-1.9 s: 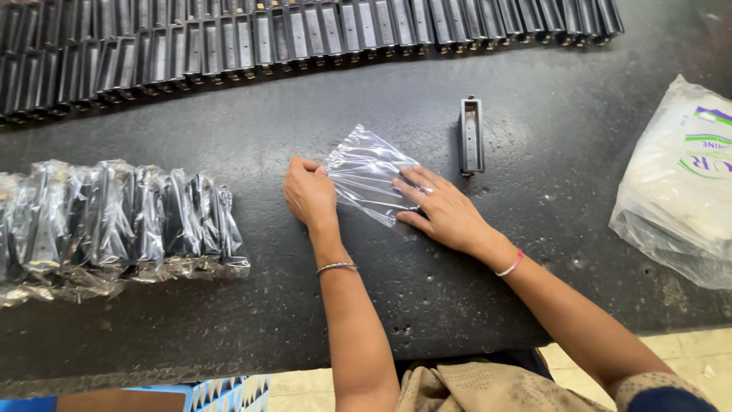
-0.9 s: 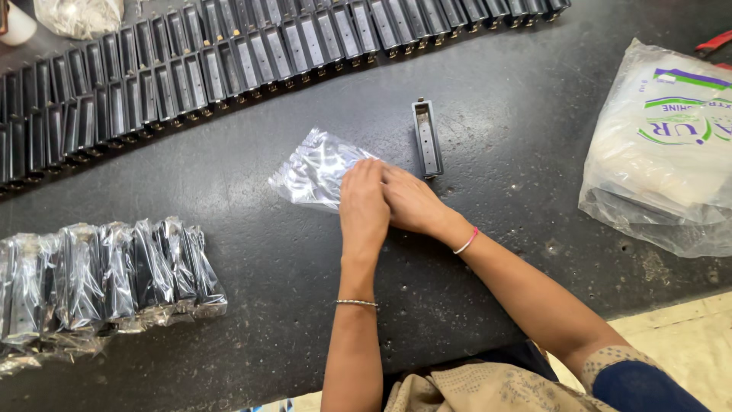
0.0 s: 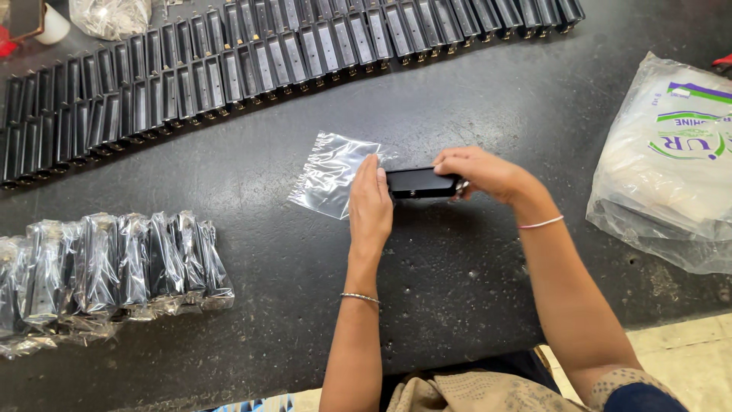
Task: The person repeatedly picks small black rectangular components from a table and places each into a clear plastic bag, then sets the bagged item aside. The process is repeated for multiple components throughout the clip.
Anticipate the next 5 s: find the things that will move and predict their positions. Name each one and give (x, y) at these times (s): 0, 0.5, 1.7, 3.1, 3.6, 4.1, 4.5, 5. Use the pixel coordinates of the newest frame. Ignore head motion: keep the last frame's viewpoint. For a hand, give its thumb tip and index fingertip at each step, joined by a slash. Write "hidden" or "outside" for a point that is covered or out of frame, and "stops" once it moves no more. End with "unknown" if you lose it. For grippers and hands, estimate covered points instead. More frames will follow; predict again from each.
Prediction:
clear plastic bag: (340, 175) (355, 169) (368, 156) (373, 158) (401, 180) (412, 224) (415, 227) (409, 226)
black rectangular component: (421, 183) (392, 171) (376, 175) (372, 172) (410, 195) (417, 231) (415, 230) (409, 232)
left hand: (378, 169)/(372, 157) (403, 167)/(394, 148) (425, 164)/(414, 142) (349, 180)/(368, 152) (411, 195)/(404, 187) (379, 176)/(346, 173) (411, 195)/(377, 189) (384, 184)/(369, 193)
right hand: (443, 167)/(438, 176) (417, 182)/(401, 170) (414, 167)/(415, 176) (396, 172)/(379, 167) (446, 179)/(417, 182) (442, 142)/(439, 132) (443, 150)/(440, 144) (416, 152)/(400, 149)

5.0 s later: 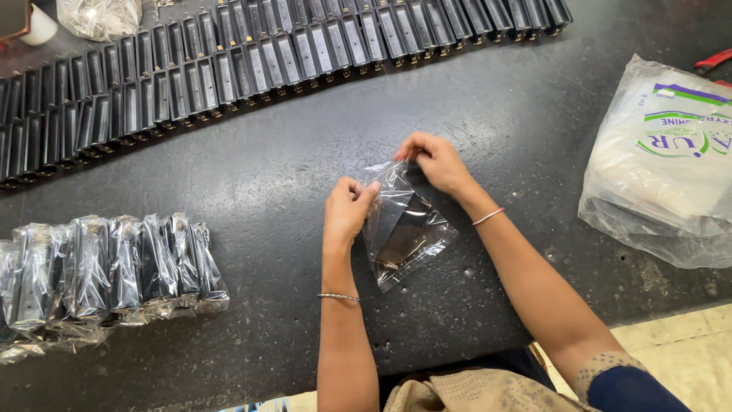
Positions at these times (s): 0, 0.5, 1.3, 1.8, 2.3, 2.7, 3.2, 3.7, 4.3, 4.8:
clear plastic bag: (404, 227) (406, 226) (380, 192) (388, 182) (391, 202) (397, 200) (399, 203) (391, 191) (391, 187) (394, 185)
black rectangular component: (404, 232) (406, 227) (388, 195) (394, 186) (391, 204) (397, 203) (400, 205) (391, 195) (390, 191) (393, 186)
left hand: (379, 185)/(364, 195) (397, 190)/(393, 192) (350, 158)/(347, 160) (392, 177)/(381, 170) (385, 171)/(372, 166) (391, 177)/(385, 157) (402, 173)/(398, 160) (392, 173)/(382, 155) (394, 172)/(388, 152) (399, 175)/(385, 163)
right hand: (409, 153)/(394, 151) (424, 154)/(419, 151) (400, 170)/(391, 166) (407, 162)/(398, 155) (405, 177)/(392, 167) (409, 174)/(396, 165) (410, 180)/(396, 165) (400, 186)/(394, 152) (420, 150)/(410, 144) (410, 168)/(397, 156)

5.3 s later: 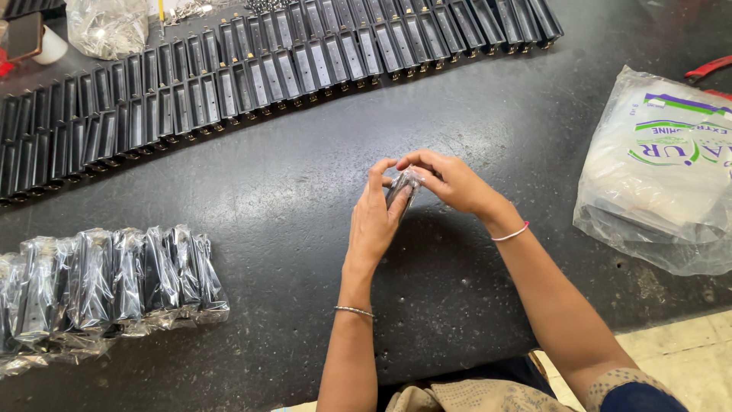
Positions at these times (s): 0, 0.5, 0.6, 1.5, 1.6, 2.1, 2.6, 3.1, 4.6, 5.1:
black rectangular component: (400, 195) (409, 198) (410, 198) (408, 193) (405, 188) (410, 193) (399, 189) (399, 189) (415, 193) (415, 195)
left hand: (409, 188)/(390, 160) (411, 191)/(409, 167) (411, 191)/(411, 170) (405, 187)/(403, 164) (406, 186)/(402, 164) (412, 185)/(408, 166) (399, 178)/(392, 163) (400, 183)/(394, 165) (416, 187)/(411, 165) (414, 182)/(407, 164)
right hand: (414, 172)/(403, 166) (416, 171)/(409, 167) (417, 170)/(410, 168) (418, 194)/(404, 165) (409, 196)/(400, 166) (420, 169)/(407, 167) (422, 171)/(414, 164) (402, 184)/(406, 168) (420, 169)/(411, 171) (432, 164)/(415, 168)

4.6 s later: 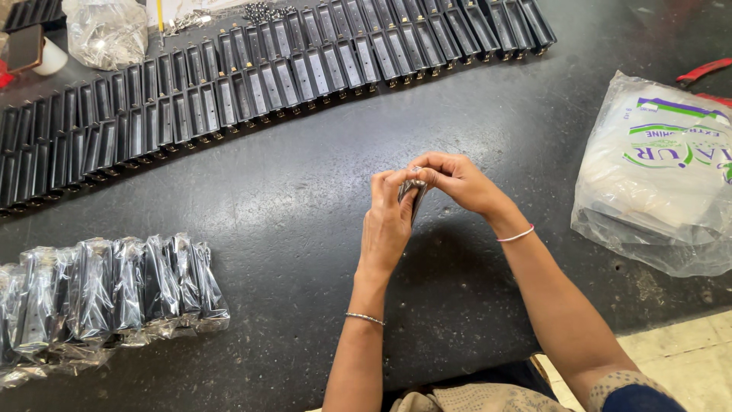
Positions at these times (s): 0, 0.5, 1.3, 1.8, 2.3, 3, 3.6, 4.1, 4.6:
clear plastic bag: (414, 195) (412, 195) (416, 201) (406, 201) (386, 183) (224, 264) (213, 276) (218, 276) (224, 277)
black rectangular component: (414, 198) (412, 200) (416, 204) (406, 204) (390, 185) (231, 266) (210, 277) (217, 275) (224, 274)
left hand: (415, 192)/(410, 170) (413, 188)/(405, 170) (420, 196)/(413, 172) (412, 188)/(400, 174) (406, 175)/(386, 152) (258, 221)/(237, 204) (231, 249)/(206, 225) (397, 203)/(385, 166) (383, 203)/(370, 172)
right hand: (419, 174)/(409, 177) (430, 170)/(414, 174) (426, 178)/(413, 177) (425, 178)/(407, 175) (413, 167)/(403, 159) (405, 151)/(397, 145) (426, 221)/(421, 212) (637, 204)/(647, 180) (643, 187)/(645, 182)

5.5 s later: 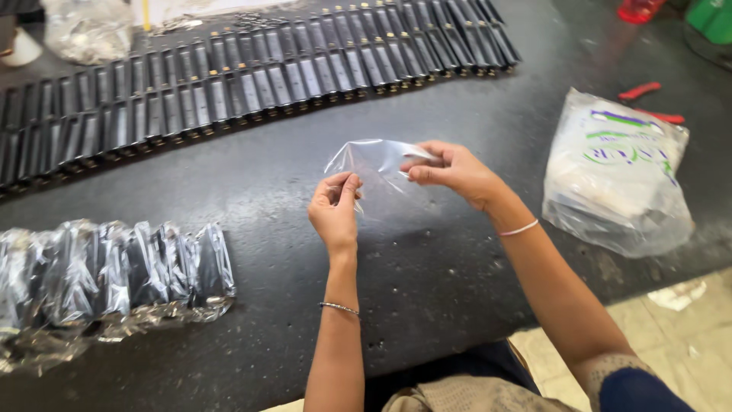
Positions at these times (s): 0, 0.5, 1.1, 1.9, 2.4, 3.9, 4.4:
clear plastic bag: (377, 177) (391, 203) (386, 256) (391, 248) (387, 252) (381, 251) (394, 243)
left hand: (355, 177)/(351, 175) (339, 182)/(308, 171) (358, 198)/(357, 196) (356, 189)/(359, 204) (350, 187)/(357, 193) (337, 185)/(344, 195) (327, 186)/(335, 181)
right hand: (415, 170)/(408, 152) (399, 166)/(396, 167) (382, 196)/(380, 189) (375, 186)/(378, 195) (375, 183)/(374, 192) (379, 190)/(371, 205) (406, 167)/(408, 188)

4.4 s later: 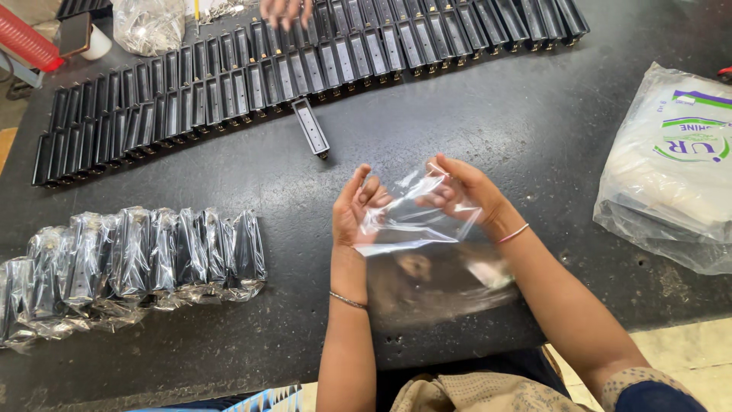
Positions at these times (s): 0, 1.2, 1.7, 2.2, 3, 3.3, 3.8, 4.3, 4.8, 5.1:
clear plastic bag: (426, 235) (462, 335) (418, 246) (421, 256) (372, 152) (399, 170) (443, 185) (415, 196) (362, 197) (349, 196)
left hand: (360, 174)/(368, 168) (428, 276)/(420, 270) (396, 184)/(392, 181) (405, 180)/(406, 176) (411, 185)/(416, 175) (428, 191)/(435, 193) (478, 229)/(485, 239) (374, 182)/(373, 186) (321, 190)/(303, 180) (408, 215)/(380, 161)
right hand: (442, 156)/(444, 177) (414, 164)/(413, 179) (405, 194)/(401, 185) (438, 212)/(426, 210) (426, 172)/(407, 159) (419, 183)/(403, 164) (414, 195)/(418, 152) (399, 224)/(387, 173) (392, 233)/(387, 176) (406, 228)/(392, 175)

